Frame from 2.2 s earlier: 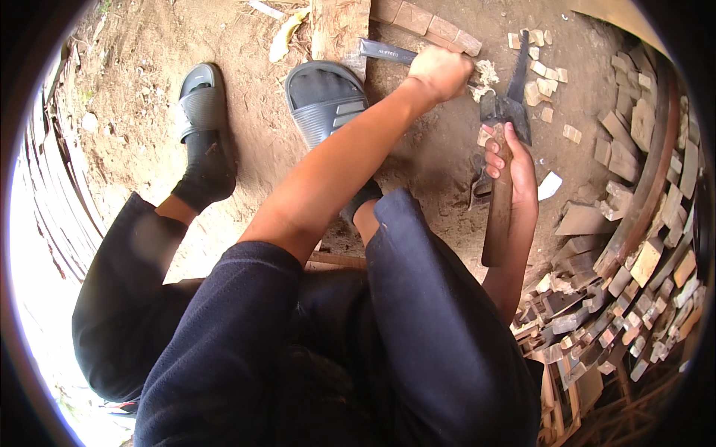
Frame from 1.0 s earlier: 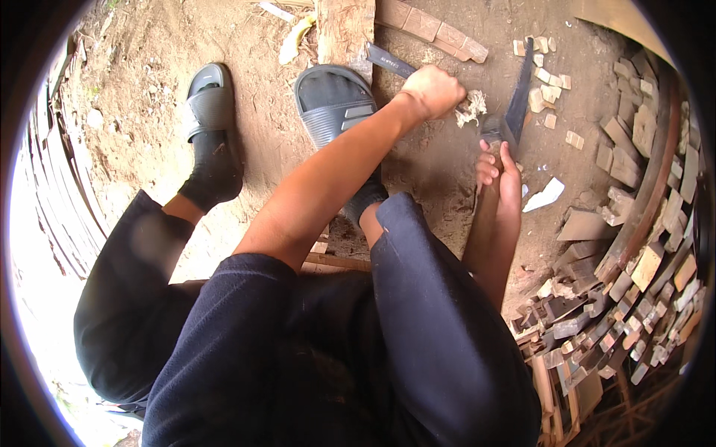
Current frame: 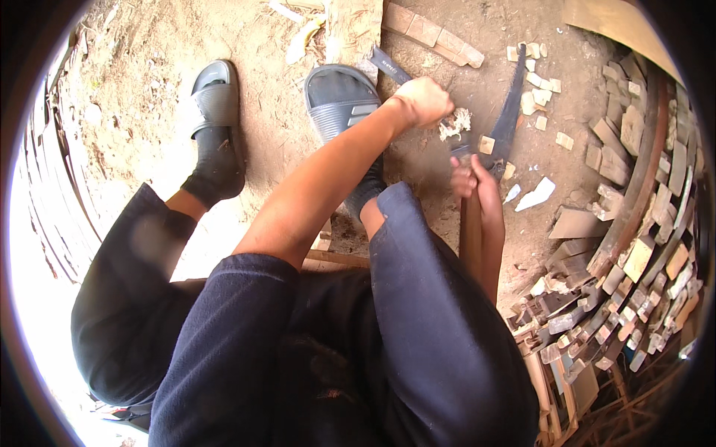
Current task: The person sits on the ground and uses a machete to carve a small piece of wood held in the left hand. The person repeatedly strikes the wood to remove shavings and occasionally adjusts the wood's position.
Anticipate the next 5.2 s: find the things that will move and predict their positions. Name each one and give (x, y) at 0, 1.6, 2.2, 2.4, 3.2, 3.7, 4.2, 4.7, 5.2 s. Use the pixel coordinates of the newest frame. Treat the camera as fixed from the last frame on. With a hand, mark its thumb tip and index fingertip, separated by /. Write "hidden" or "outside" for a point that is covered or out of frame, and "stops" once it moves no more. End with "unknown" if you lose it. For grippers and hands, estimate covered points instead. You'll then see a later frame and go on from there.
steel chisel with frayed wooden handle: (416, 88) (452, 80) hidden hidden hidden hidden hidden hidden (428, 18)
hatchet with wooden handle: (470, 208) (464, 221) (432, 205) (425, 211) (427, 207) (428, 204) (423, 211) (428, 210) (433, 208)
left hand: (433, 116)/(429, 112) (497, 90)/(487, 82) outside outside unknown
right hand: (481, 155)/(458, 157) (474, 188)/(454, 190) (428, 172)/(411, 180) (424, 176)/(411, 182) (367, 143)/(353, 146) (387, 72)/(403, 40) (401, 101)/(421, 66) (382, 162)/(381, 165) (431, 178)/(423, 199)

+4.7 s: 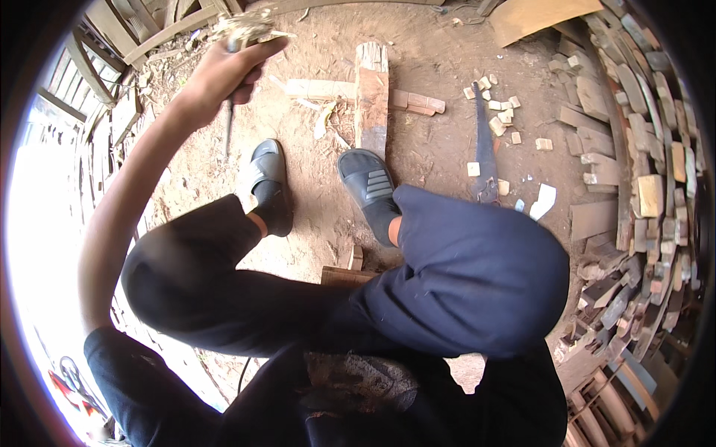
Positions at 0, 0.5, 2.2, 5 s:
steel chisel with frayed wooden handle: (232, 76) (400, 83) (391, 103) (399, 111)
hatchet with wooden handle: (448, 229) (453, 230) (508, 85) hidden
left hand: (290, 42)/(261, 67) (420, 47)/(417, 59) (403, 51)/(397, 55) (416, 61)/(407, 62)
right hand: (403, 196)/(405, 203) (446, 207)/(444, 227) (420, 5)/(430, 25) unknown

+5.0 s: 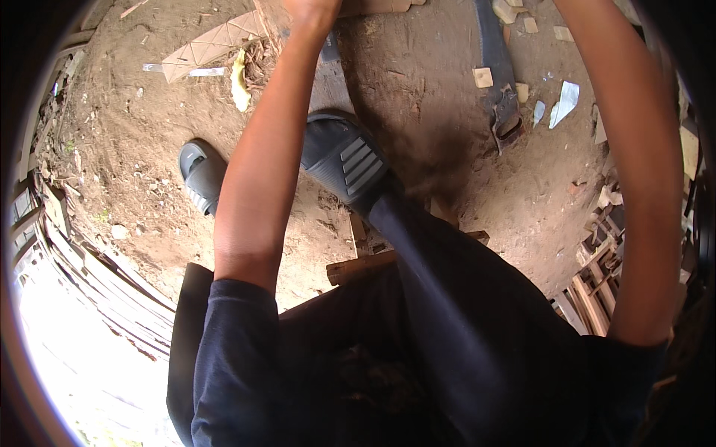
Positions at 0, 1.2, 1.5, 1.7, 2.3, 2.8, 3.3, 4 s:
steel chisel with frayed wooden handle: (328, 42) (331, 51) (334, 63) (334, 64) (219, 35) (146, 444) outside (148, 424)
hatchet with wooden handle: hidden hidden hidden hidden (455, 148) (451, 161) (459, 173) (464, 180)
left hand: outside outside outside outside (248, 25)/(223, 48) (169, 416)/(153, 410) outside (188, 408)/(155, 398)

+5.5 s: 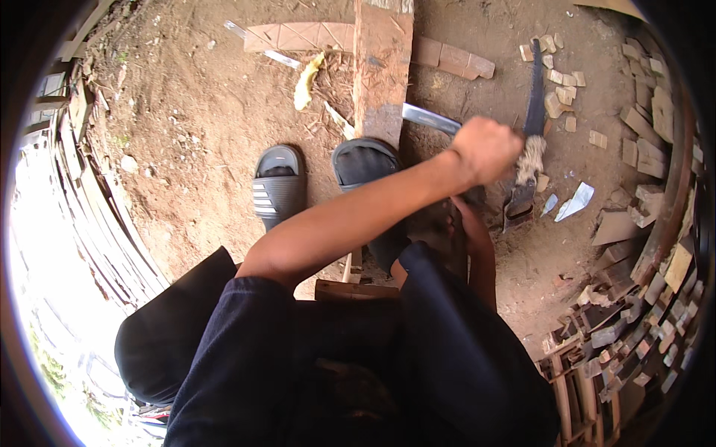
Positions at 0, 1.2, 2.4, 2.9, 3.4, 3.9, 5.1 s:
steel chisel with frayed wooden handle: (470, 133) (455, 108) (448, 108) (443, 110) (447, 104) (439, 109) (444, 114)
hatchet with wooden handle: (461, 229) (532, 196) (526, 187) (519, 188) (518, 189) (518, 186) (513, 204)
left hand: (502, 161)/(498, 153) (495, 129)/(488, 120) (490, 127)/(482, 119) (484, 126)/(478, 120) (483, 121)/(478, 116) (476, 122)/(471, 118) (485, 134)/(479, 127)
right hand: (454, 195)/(447, 209) (560, 149)/(537, 157) (553, 150)/(528, 156) (544, 144)/(518, 155) (551, 145)/(525, 151) (542, 141)/(518, 151) (550, 161)/(523, 170)

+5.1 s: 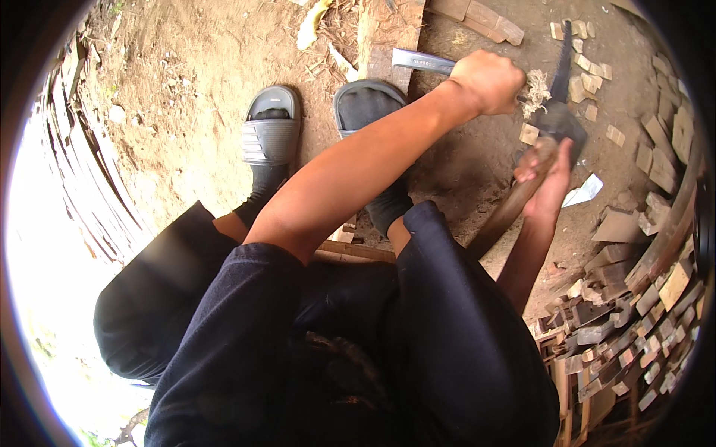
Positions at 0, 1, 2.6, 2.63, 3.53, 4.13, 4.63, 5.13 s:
steel chisel with frayed wooden handle: (463, 72) (452, 69) (453, 71) (453, 72) (432, 62) (462, 72) (455, 69) (452, 67)
hatchet with wooden handle: (528, 179) (527, 175) (523, 170) (521, 174) (507, 167) (524, 197) (529, 188) (519, 179)
left hand: (507, 99)/(500, 91) (495, 96)/(489, 88) (485, 95)/(482, 90) (484, 94)/(481, 89) (477, 91)/(472, 82) (506, 107)/(500, 96) (501, 99)/(496, 87) (495, 94)/(489, 86)
right hand: (573, 141)/(543, 144) (557, 135)/(527, 143) (568, 133)/(536, 135) (564, 131)/(532, 135) (541, 124)/(510, 131) (566, 157)/(541, 156) (570, 144)/(537, 149) (561, 135)/(527, 138)

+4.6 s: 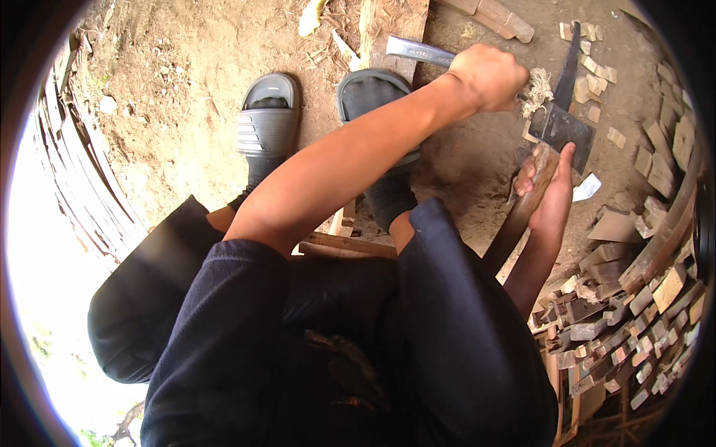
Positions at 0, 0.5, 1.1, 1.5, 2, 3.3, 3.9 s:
steel chisel with frayed wooden handle: (464, 64) (461, 61) (458, 60) (449, 63) (445, 62) (453, 59) (447, 57)
hatchet with wooden handle: (534, 188) (524, 179) (522, 172) (527, 176) (518, 173) stops
left hand: (509, 97)/(504, 84) (504, 92)/(498, 82) (498, 89)/(491, 79) (488, 88)/(486, 82) (485, 86)/(482, 80) stops
right hand: (576, 147)/(543, 150) (568, 138)/(534, 138) (565, 127)/(532, 129) (564, 131)/(533, 135) (554, 128)/(524, 135) stops

